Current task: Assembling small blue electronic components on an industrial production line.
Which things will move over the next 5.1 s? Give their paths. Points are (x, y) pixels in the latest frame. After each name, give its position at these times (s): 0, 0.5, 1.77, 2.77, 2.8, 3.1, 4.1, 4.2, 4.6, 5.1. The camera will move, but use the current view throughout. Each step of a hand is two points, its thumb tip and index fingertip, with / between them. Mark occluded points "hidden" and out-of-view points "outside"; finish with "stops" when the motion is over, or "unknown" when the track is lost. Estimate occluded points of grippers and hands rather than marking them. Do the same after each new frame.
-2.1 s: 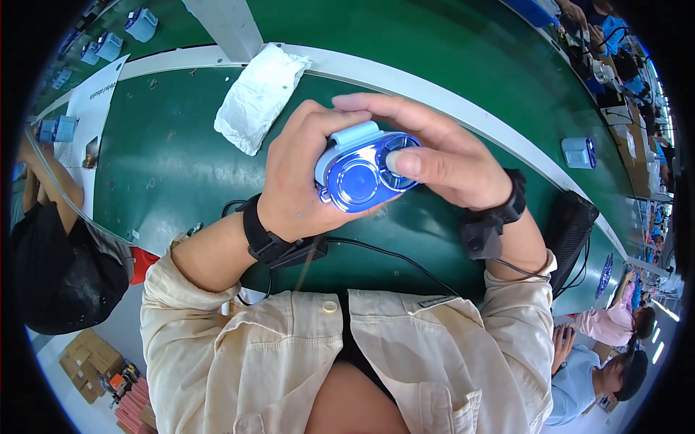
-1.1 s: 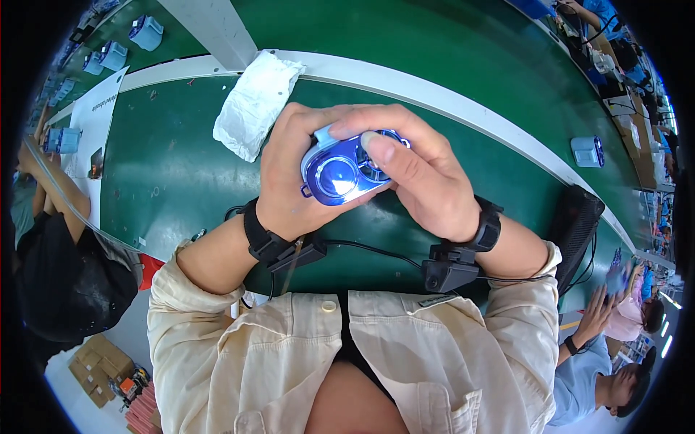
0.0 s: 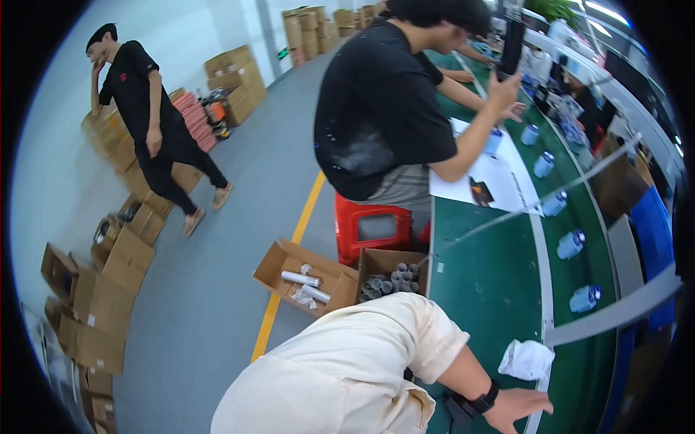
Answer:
light blue device with purple top: hidden hidden (496, 423) (501, 411) (500, 410) (504, 407) (509, 402) stops
left hand: outside/(550, 412) outside/(549, 407) outside/(516, 431) (503, 427)/(530, 400) (503, 426)/(530, 400) (505, 419)/(534, 396) (510, 411)/(545, 388) (512, 410)/(545, 386) (514, 408)/(546, 385) (510, 412)/(546, 389)

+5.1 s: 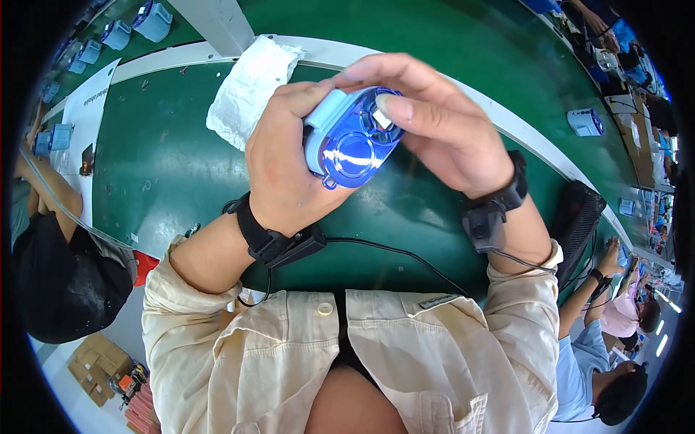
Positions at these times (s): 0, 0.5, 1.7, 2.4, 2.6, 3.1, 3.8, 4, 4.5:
light blue device with purple top: (353, 137) (348, 139) (339, 127) (359, 127) (342, 125) (333, 119) (338, 116) stops
left hand: (367, 146)/(327, 83) (365, 145)/(328, 84) (363, 142)/(316, 77) (380, 151)/(364, 78) (370, 143)/(342, 74) (355, 126)/(313, 68) (353, 121)/(323, 67) (350, 119)/(315, 65) (351, 120)/(323, 66)
right hand: (389, 99)/(350, 74) (378, 93)/(323, 75) (385, 82)/(324, 77) (383, 64)/(321, 62) (376, 73)/(337, 60) (366, 107)/(365, 83) (368, 105)/(367, 85) (363, 102)/(365, 82) (360, 105)/(364, 84)

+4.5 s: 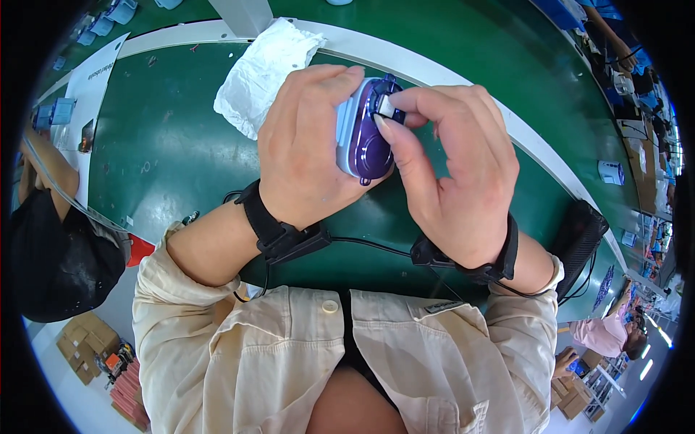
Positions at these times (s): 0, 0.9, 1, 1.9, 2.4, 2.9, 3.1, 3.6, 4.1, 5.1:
light blue device with purple top: (367, 129) (378, 155) (375, 149) (387, 133) (523, 69) (554, 81) stops
light blue device with purple top: outside outside outside outside outside (399, 42) (379, 161) (387, 163) (371, 140) (375, 157)
left hand: (378, 134)/(359, 72) (401, 174)/(384, 100) (395, 172)/(380, 98) (401, 176)/(380, 79) (401, 166)/(367, 63) (390, 131)/(311, 35) (398, 206)/(390, 72) (403, 199)/(402, 88) (393, 160)/(372, 77) (390, 159)/(372, 92)
right hand: (395, 124)/(405, 102) (404, 106)/(343, 76) (398, 100)/(338, 75) (419, 76)/(367, 57) (541, 38)/(554, 34) (403, 56)/(387, 7) (412, 197)/(369, 107) (426, 161)/(425, 140) (400, 119)/(410, 118) (409, 120)/(343, 99)

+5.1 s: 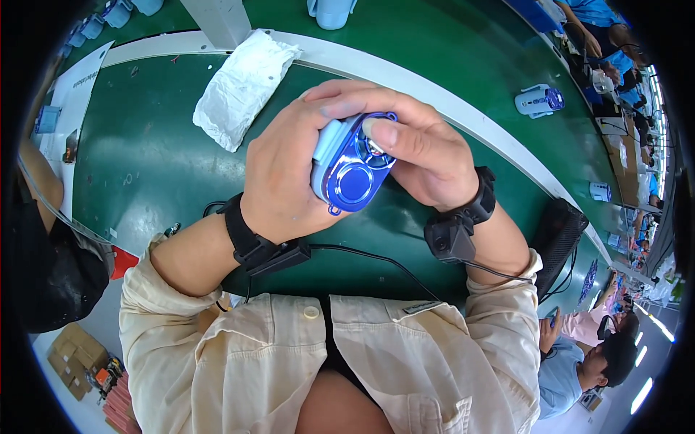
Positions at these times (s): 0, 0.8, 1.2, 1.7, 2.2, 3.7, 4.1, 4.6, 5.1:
light blue device with purple top: (354, 163) (352, 166) (327, 136) (327, 133) (342, 149) (535, 84) stops
light blue device with purple top: (331, 11) (331, 11) (331, 11) (331, 11) (331, 11) (429, 31) (351, 183) (355, 180) (346, 162)
left hand: (369, 166)/(350, 100) (362, 164)/(348, 97) (351, 143)/(322, 74) (350, 136)/(330, 78) (357, 155)/(340, 84) (369, 160)/(334, 63) (367, 239)/(377, 85) (384, 228)/(369, 130) (380, 205)/(345, 102)
right hand: (387, 125)/(321, 107) (374, 144)/(315, 103) (390, 123)/(384, 89) (375, 133)/(368, 108) (371, 111)/(330, 71) (436, 30)/(459, 10) (389, 210)/(330, 73) (381, 188)/(377, 144) (386, 129)/(380, 124)

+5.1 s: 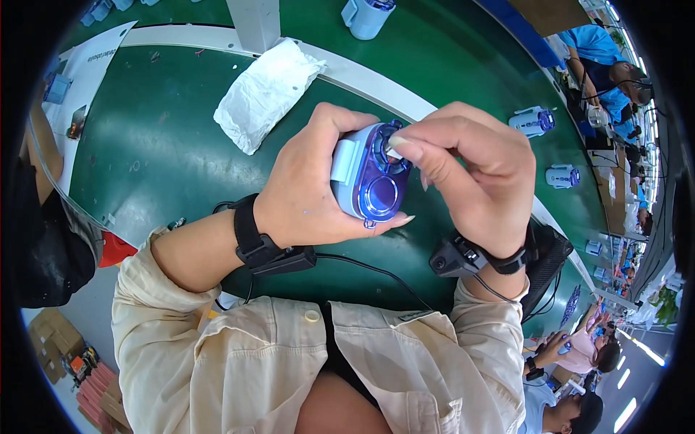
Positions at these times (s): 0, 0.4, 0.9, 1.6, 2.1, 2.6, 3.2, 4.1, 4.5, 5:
left hand: (386, 217)/(369, 121) (387, 207)/(363, 116) (390, 200)/(365, 117) (388, 200)/(362, 119) (383, 205)/(360, 129) (379, 205)/(350, 124) (381, 208)/(359, 127) (369, 180)/(362, 118) (373, 201)/(368, 128) (375, 202)/(361, 123)
right hand: (406, 149)/(402, 144) (403, 157)/(393, 131) (403, 162)/(401, 129) (418, 131)/(390, 91) (388, 145)/(318, 109) (389, 136)/(321, 109) (398, 149)/(332, 110) (404, 166)/(404, 143) (401, 173)/(404, 150) (366, 156)/(343, 106)

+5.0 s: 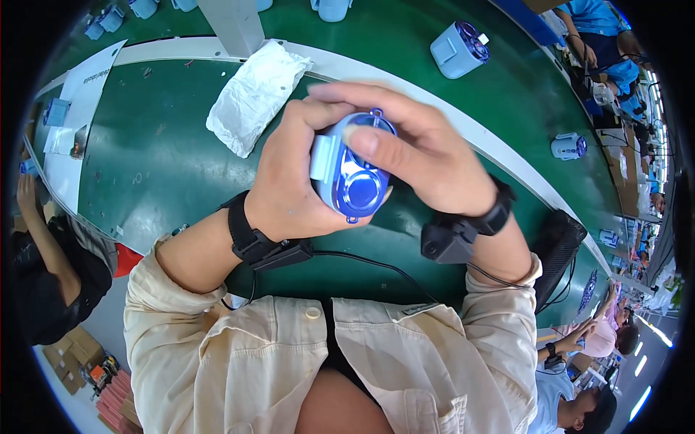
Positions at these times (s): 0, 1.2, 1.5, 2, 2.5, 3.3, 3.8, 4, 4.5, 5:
light blue device with purple top: (353, 166) (434, 47) (449, 50) stops
light blue device with purple top: (459, 49) (459, 49) (469, 79) (480, 131) (381, 207) (358, 159) (358, 159) (360, 165) (359, 169) (369, 182)
left hand: (374, 196)/(348, 115) (377, 180)/(329, 71) (372, 175)/(331, 70) (384, 201)/(365, 86) (381, 251)/(407, 151) (367, 172)/(353, 102) (366, 174)/(342, 100) (367, 180)/(342, 105) (364, 179)/(338, 114) (367, 180)/(351, 128)
right hand: (353, 148)/(327, 99) (432, 27)/(414, 22) (465, 27)/(483, 10) (471, 145)/(484, 67) (419, 205)/(410, 165) (386, 133)/(394, 133) (383, 116)/(358, 84) (398, 123)/(332, 103) (393, 127)/(329, 108) (386, 171)/(322, 147)

